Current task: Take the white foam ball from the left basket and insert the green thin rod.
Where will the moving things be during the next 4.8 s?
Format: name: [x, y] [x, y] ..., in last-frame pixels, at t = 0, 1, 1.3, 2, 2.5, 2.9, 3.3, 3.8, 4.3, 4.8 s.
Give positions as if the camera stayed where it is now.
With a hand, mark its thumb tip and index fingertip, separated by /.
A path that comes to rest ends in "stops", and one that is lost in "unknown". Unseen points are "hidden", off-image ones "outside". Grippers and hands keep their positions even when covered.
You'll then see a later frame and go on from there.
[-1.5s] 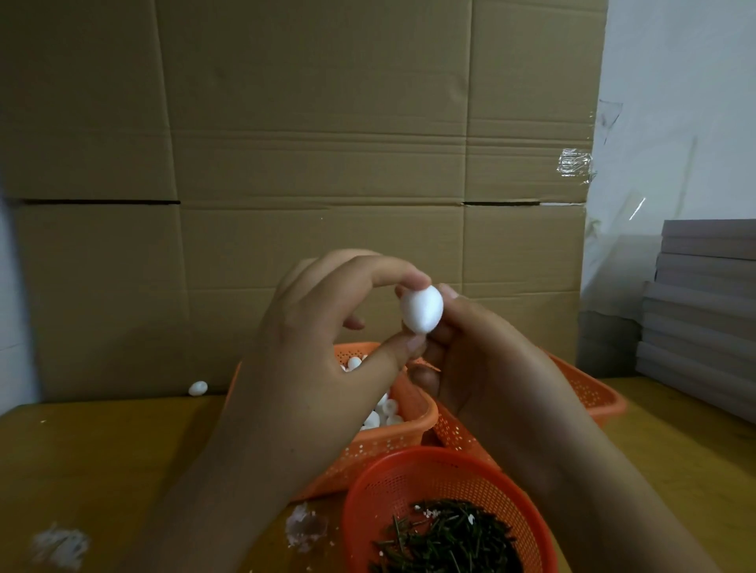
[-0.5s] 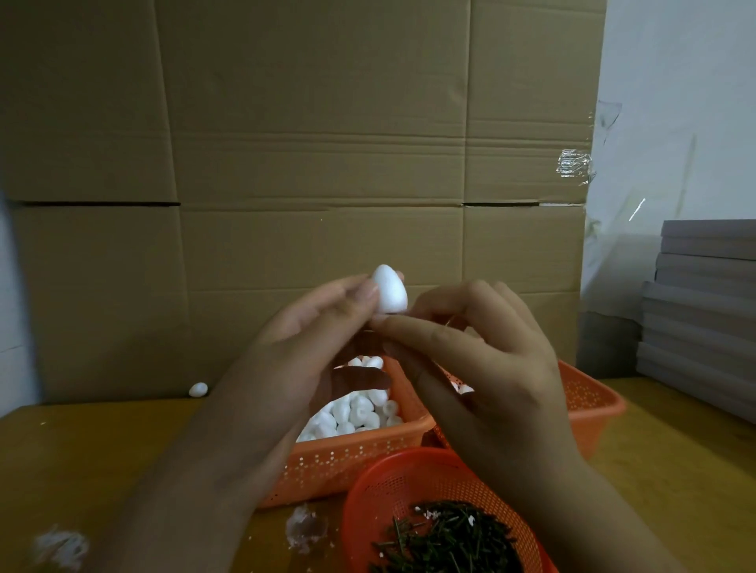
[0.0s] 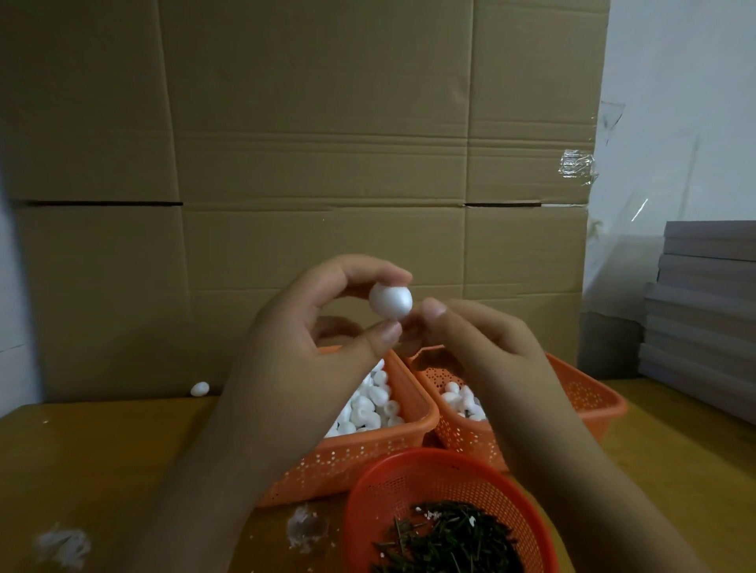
white foam ball with green stem: [391, 300] [410, 321] [413, 315] [378, 297] [390, 304] [396, 304] [447, 328] hidden hidden hidden
left hand: [401, 330]/[417, 281] [375, 308]/[404, 253] [385, 295]/[421, 305] [397, 328]/[386, 276] [412, 311]/[399, 283] [402, 314]/[402, 289] [336, 307]/[337, 277] [287, 281]/[302, 269] [227, 252]/[249, 239] [211, 251]/[242, 241]
right hand: [420, 311]/[391, 327] [404, 336]/[384, 305] [391, 344]/[393, 284] [381, 340]/[380, 358] [390, 336]/[386, 342] [393, 332]/[385, 345] [452, 347]/[460, 369] [511, 376]/[504, 387] [394, 383]/[387, 394] [320, 432]/[337, 397]

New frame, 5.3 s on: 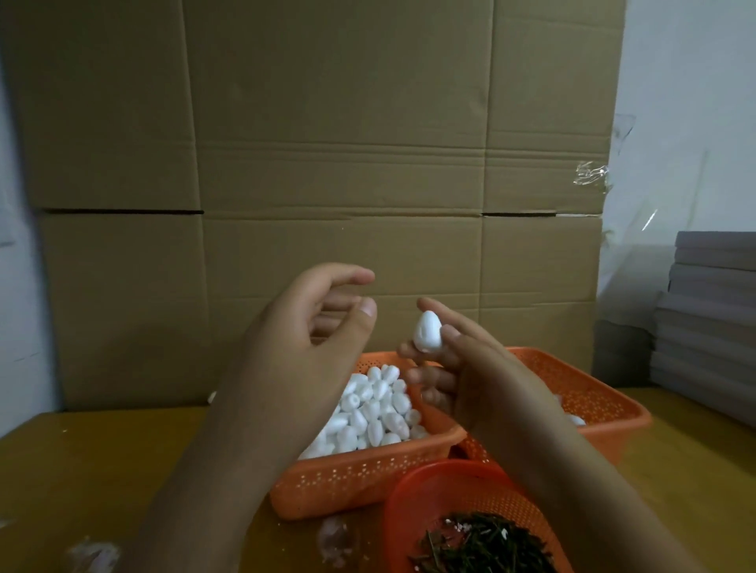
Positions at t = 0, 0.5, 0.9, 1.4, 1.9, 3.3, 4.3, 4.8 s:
white foam ball: [429, 331] [490, 311] [476, 311] [452, 315] [470, 326] [471, 323] [461, 321] [440, 311]
left hand: [370, 302]/[383, 270] [508, 356]/[516, 283] [486, 333]/[497, 287] [457, 295]/[471, 276] [468, 307]/[491, 303] [483, 333]/[481, 303] [461, 330]/[464, 302] [454, 313]/[458, 296]
right hand: [437, 333]/[412, 305] [514, 288]/[451, 306] [488, 292]/[420, 289] [457, 306]/[411, 320] [472, 297]/[462, 365] [499, 296]/[428, 350] [477, 300]/[443, 305] [468, 334]/[442, 298]

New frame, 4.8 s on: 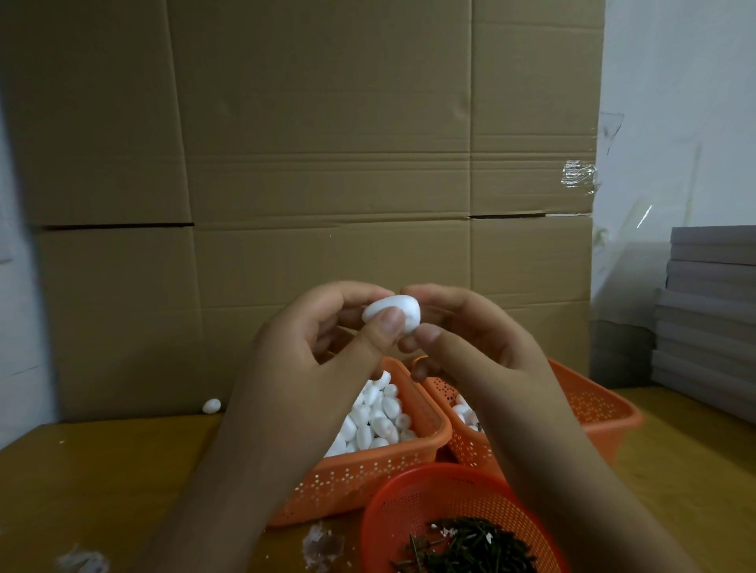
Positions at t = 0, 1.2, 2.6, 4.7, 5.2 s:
white foam ball: [392, 313] [422, 341] [409, 338] hidden [354, 307]
left hand: [400, 315]/[408, 298] [415, 324]/[437, 333] [398, 303]/[423, 330] unknown
right hand: [421, 335]/[398, 300] [393, 343]/[390, 304] [385, 349]/[389, 294] unknown

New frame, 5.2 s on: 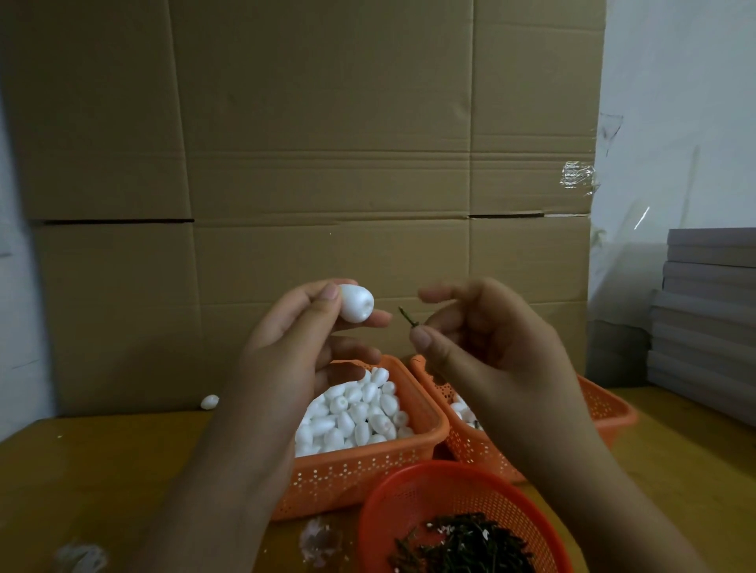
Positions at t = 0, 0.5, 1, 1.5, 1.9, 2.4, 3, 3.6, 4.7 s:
white foam ball: [354, 302] [369, 308] [396, 323] [382, 312] [419, 294] [414, 296] [470, 385] hidden hidden
thin green rod: [410, 320] [406, 319] [407, 322] [409, 325] [438, 318] hidden hidden hidden hidden
left hand: [337, 293]/[374, 302] [354, 300]/[384, 308] [396, 312]/[411, 314] [378, 302]/[393, 296] [330, 284]/[362, 284] [350, 299]/[376, 292] [336, 301]/[361, 296] [315, 292]/[343, 285] [411, 326]/[417, 293]
right hand: [414, 341]/[416, 308] [418, 329]/[412, 320] [415, 336]/[429, 329] [411, 333]/[411, 327] [443, 307]/[416, 336] [433, 329]/[416, 321] [484, 381]/[485, 385] [401, 412]/[391, 408] [444, 291]/[395, 297]

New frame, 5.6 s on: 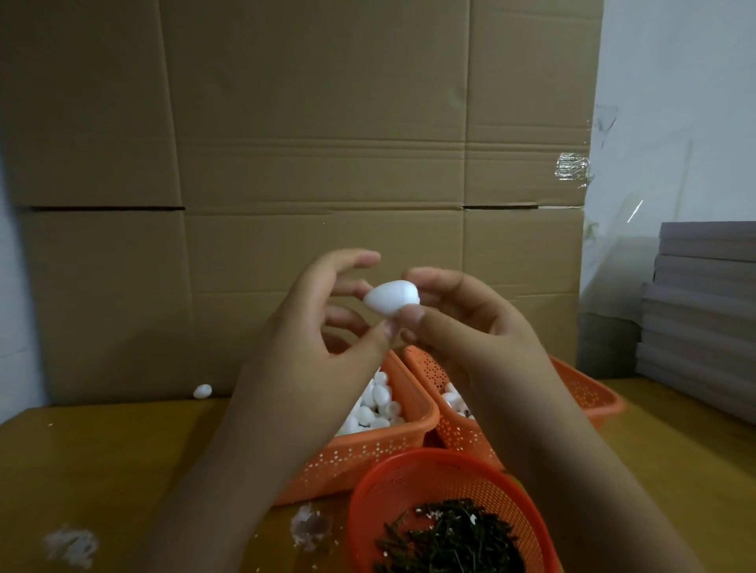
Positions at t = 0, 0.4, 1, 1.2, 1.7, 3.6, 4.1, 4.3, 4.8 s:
white foam ball: [392, 298] [395, 298] [388, 314] [391, 312] [399, 306] [339, 280] [321, 282] [325, 292] [332, 291]
left hand: [400, 316]/[388, 257] [380, 298]/[396, 286] [381, 297]/[410, 306] [372, 299]/[395, 302] [378, 306]/[398, 304] [328, 267]/[370, 281] [347, 280]/[355, 259] [348, 295]/[360, 271] [338, 279]/[365, 256]
right hand: [405, 323]/[396, 284] [393, 320]/[405, 238] [368, 341]/[392, 268] [377, 340]/[387, 289] [383, 327]/[385, 279] [399, 439]/[389, 459] unknown

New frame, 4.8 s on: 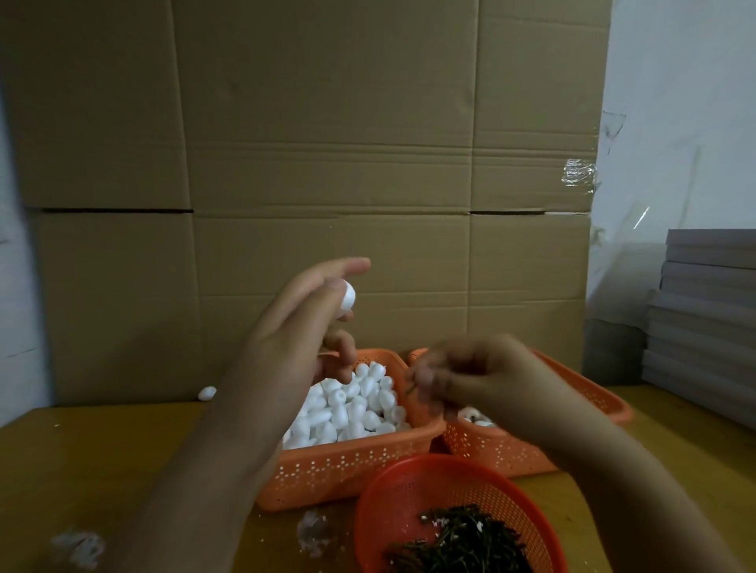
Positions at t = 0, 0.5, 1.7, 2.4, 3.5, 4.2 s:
white foam ball: [345, 295] [386, 313] [401, 328] [434, 309] [401, 324] [399, 314]
thin green rod: [412, 386] [427, 306] [431, 329] [468, 310] [423, 324] [429, 312]
left hand: [351, 284]/[379, 261] [405, 327]/[403, 294] [438, 340]/[413, 309] [371, 292]/[389, 294] [386, 309]/[404, 304] [405, 311]/[399, 295]
right hand: [421, 381]/[412, 390] [449, 320]/[444, 307] [430, 322]/[427, 336] [467, 281]/[477, 351] [422, 329]/[422, 322] [434, 317]/[427, 319]

